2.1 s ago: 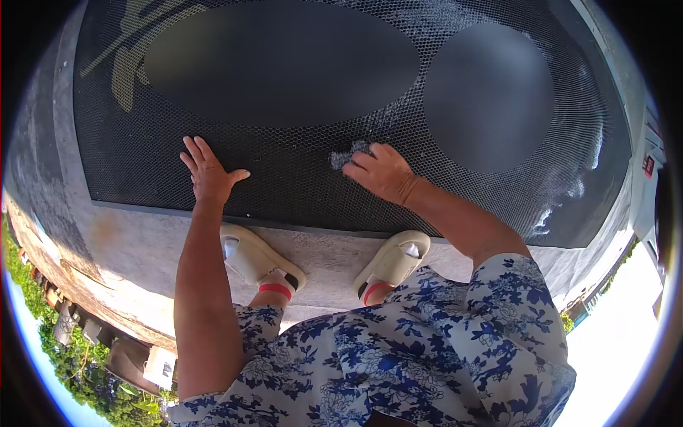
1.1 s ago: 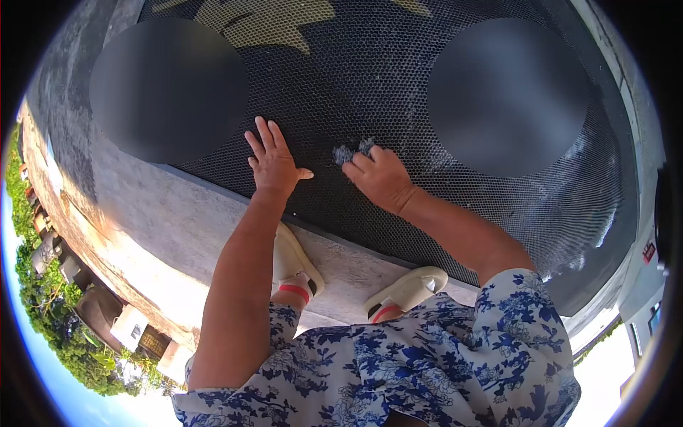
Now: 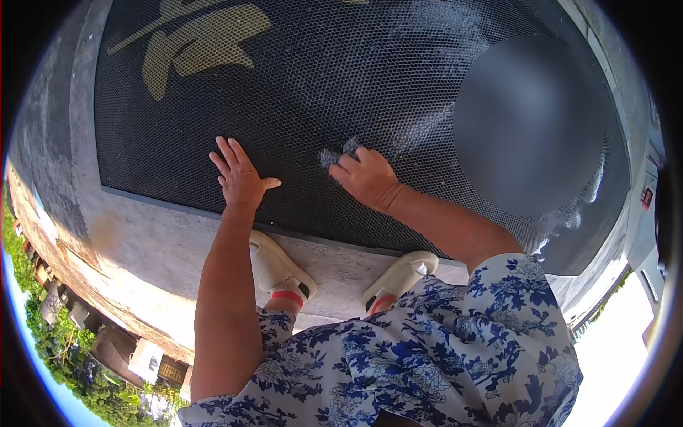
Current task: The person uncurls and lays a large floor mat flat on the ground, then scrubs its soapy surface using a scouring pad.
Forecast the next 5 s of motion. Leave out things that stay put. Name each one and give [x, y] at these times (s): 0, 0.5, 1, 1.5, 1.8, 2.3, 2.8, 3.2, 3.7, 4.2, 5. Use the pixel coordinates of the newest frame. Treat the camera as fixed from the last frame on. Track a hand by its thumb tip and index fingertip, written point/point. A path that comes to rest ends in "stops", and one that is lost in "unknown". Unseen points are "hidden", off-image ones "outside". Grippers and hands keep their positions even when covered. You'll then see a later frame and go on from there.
gray steel-wool scouring pad: [339, 155] [445, 142] [502, 173] [517, 206] [407, 183] [430, 174] [476, 149] [524, 138] [511, 120] [478, 97] [507, 234]
left hand: [276, 183]/[231, 139] [274, 182]/[228, 138] [295, 175]/[257, 129] [376, 184]/[348, 127] unknown
right hand: [346, 177]/[337, 170] [433, 160]/[436, 145] [491, 181]/[500, 173] [507, 209]/[518, 205] [399, 206]/[395, 199] [422, 194]/[420, 185] [464, 163]/[466, 153] [516, 143]/[527, 139] [505, 129]/[514, 120] [476, 112]/[479, 101] [496, 235]/[506, 233]

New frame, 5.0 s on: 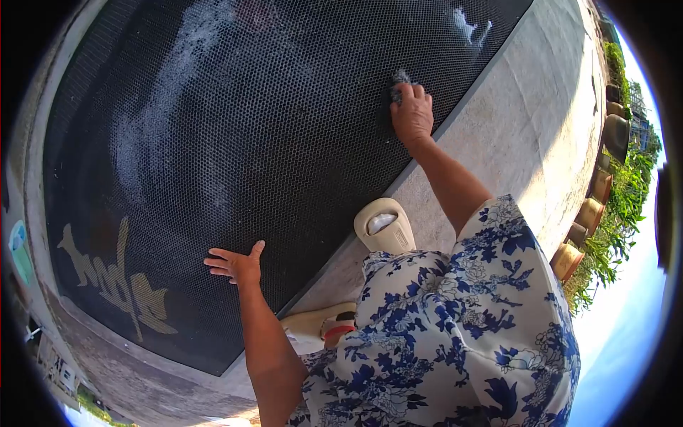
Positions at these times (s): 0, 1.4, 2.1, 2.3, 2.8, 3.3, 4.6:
gray steel-wool scouring pad: [400, 85] [273, 193] [264, 148] [270, 76] [240, 64] [178, 135] [132, 182]
left hand: [260, 244]/[209, 252] [267, 266]/[215, 259] [266, 266]/[217, 260] [267, 266]/[216, 260] [266, 267]/[216, 260] [268, 267]/[218, 260] [244, 286]/[216, 314]
right hand: [394, 103]/[398, 87] [292, 197]/[280, 195] [282, 155]/[265, 149] [271, 94]/[264, 78] [245, 76]/[238, 57] [191, 138]/[172, 135] [141, 183]/[128, 182]

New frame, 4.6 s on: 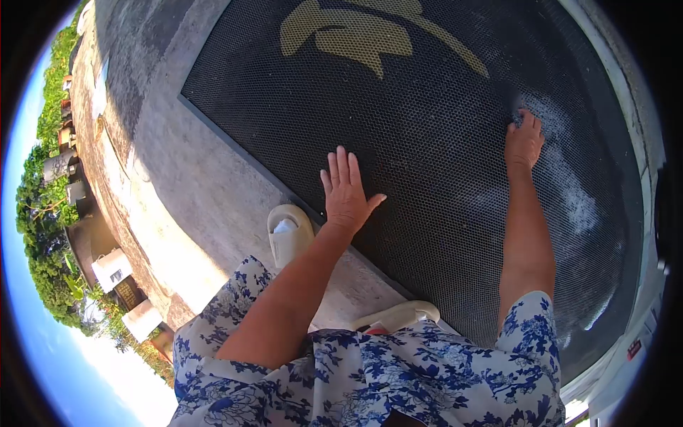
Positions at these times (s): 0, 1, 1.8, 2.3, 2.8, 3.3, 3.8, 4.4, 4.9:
gray steel-wool scouring pad: [520, 116] [339, 116] [314, 52] [323, 48] [399, 38] [426, 125] [430, 183] [444, 178] [463, 175]
left hand: [381, 197]/[350, 152] [349, 175]/[306, 133] unknown
right hand: [514, 125]/[522, 112] [344, 123]/[335, 117] [325, 62]/[319, 52] [332, 54]/[326, 42] [404, 46]/[403, 31] [431, 140]/[426, 121] [436, 186]/[431, 174] [441, 197]/[440, 185] [449, 196]/[452, 181]

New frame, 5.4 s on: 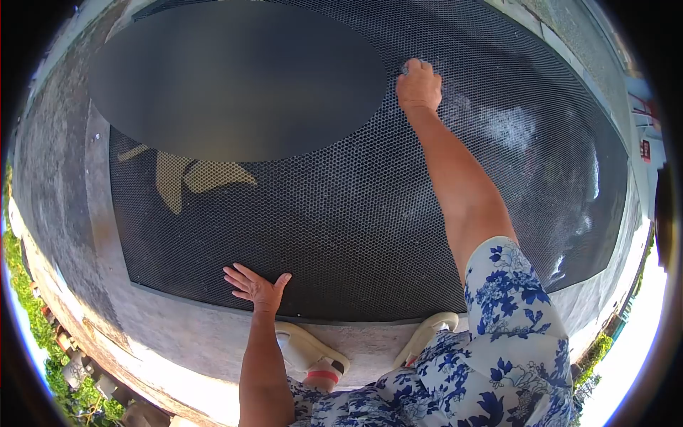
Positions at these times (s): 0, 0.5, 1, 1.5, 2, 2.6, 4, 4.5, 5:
gray steel-wool scouring pad: [409, 69] [410, 37] [309, 125] [290, 252] [341, 216] [376, 261] [358, 287] [397, 294] [438, 281]
left hand: [289, 274]/[232, 265] [292, 275]/[233, 264] [293, 276]/[235, 265] [292, 274]/[234, 263] [289, 271]/[231, 261] [297, 290]/[244, 283] stops
right hand: [406, 76]/[409, 67] [408, 42]/[417, 35] [324, 136]/[308, 122] [303, 262]/[297, 260] [344, 235]/[336, 231] [381, 281]/[374, 277] [367, 294]/[359, 296] [402, 303]/[393, 304] [441, 294]/[432, 295]

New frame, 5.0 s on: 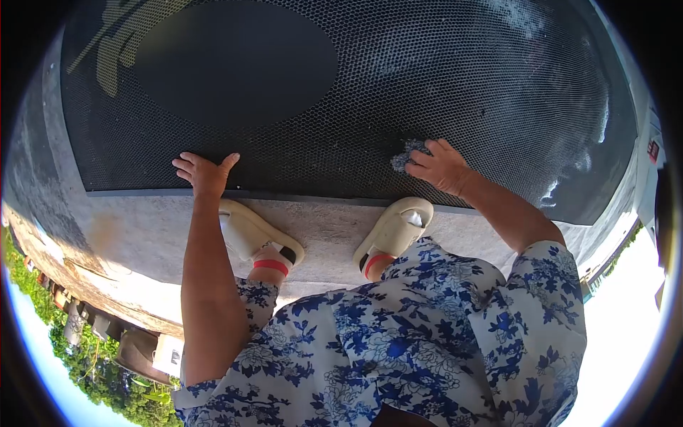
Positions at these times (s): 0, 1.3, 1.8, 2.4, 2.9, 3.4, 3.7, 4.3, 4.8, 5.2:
gray steel-wool scouring pad: [410, 155] [441, 92] [385, 136] [447, 121] [402, 152] [454, 169] [509, 194] [523, 177] [539, 131] [388, 102]
left hand: [238, 155]/[181, 155] [303, 131]/[246, 90] [306, 131]/[246, 90] [303, 131]/[246, 90] [299, 130]/[243, 89] [297, 128]/[243, 86] unknown
right hand: [413, 172]/[402, 171] [442, 105]/[443, 94] [390, 148]/[384, 144] [445, 136]/[448, 123] [405, 169]/[400, 160] [438, 187]/[448, 173] [494, 196]/[505, 192] [517, 179]/[526, 180] [533, 136]/[543, 134] [387, 124]/[379, 112]

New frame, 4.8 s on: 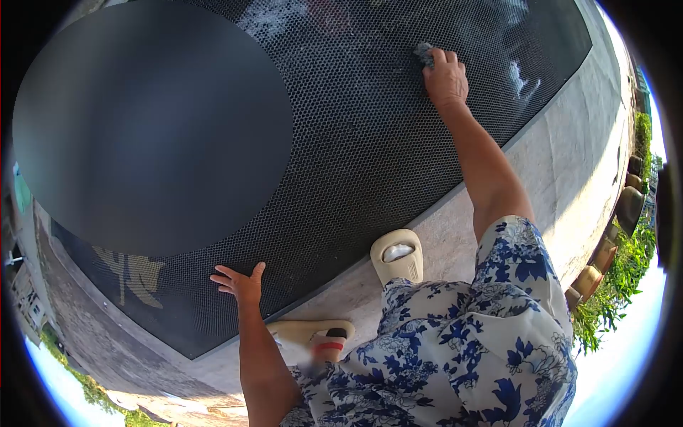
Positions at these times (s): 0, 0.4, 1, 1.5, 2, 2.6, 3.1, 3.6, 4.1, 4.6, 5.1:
gray steel-wool scouring pad: [426, 56] [276, 213] [215, 192] [223, 28] [138, 69] [118, 121] [124, 160] [205, 230] [274, 235] [281, 169] [390, 125]
left hand: [264, 263]/[215, 266] [265, 263]/[216, 266] [244, 271]/[215, 296] stops
right hand: [427, 68]/[433, 52] [290, 226]/[277, 226] [226, 208]/[217, 204] [223, 39]/[227, 24] [138, 89]/[135, 74] [121, 127]/[116, 117] [127, 167]/[120, 162] [222, 231]/[205, 235] [296, 249]/[278, 249] [291, 184]/[274, 173] [385, 138]/[394, 122]

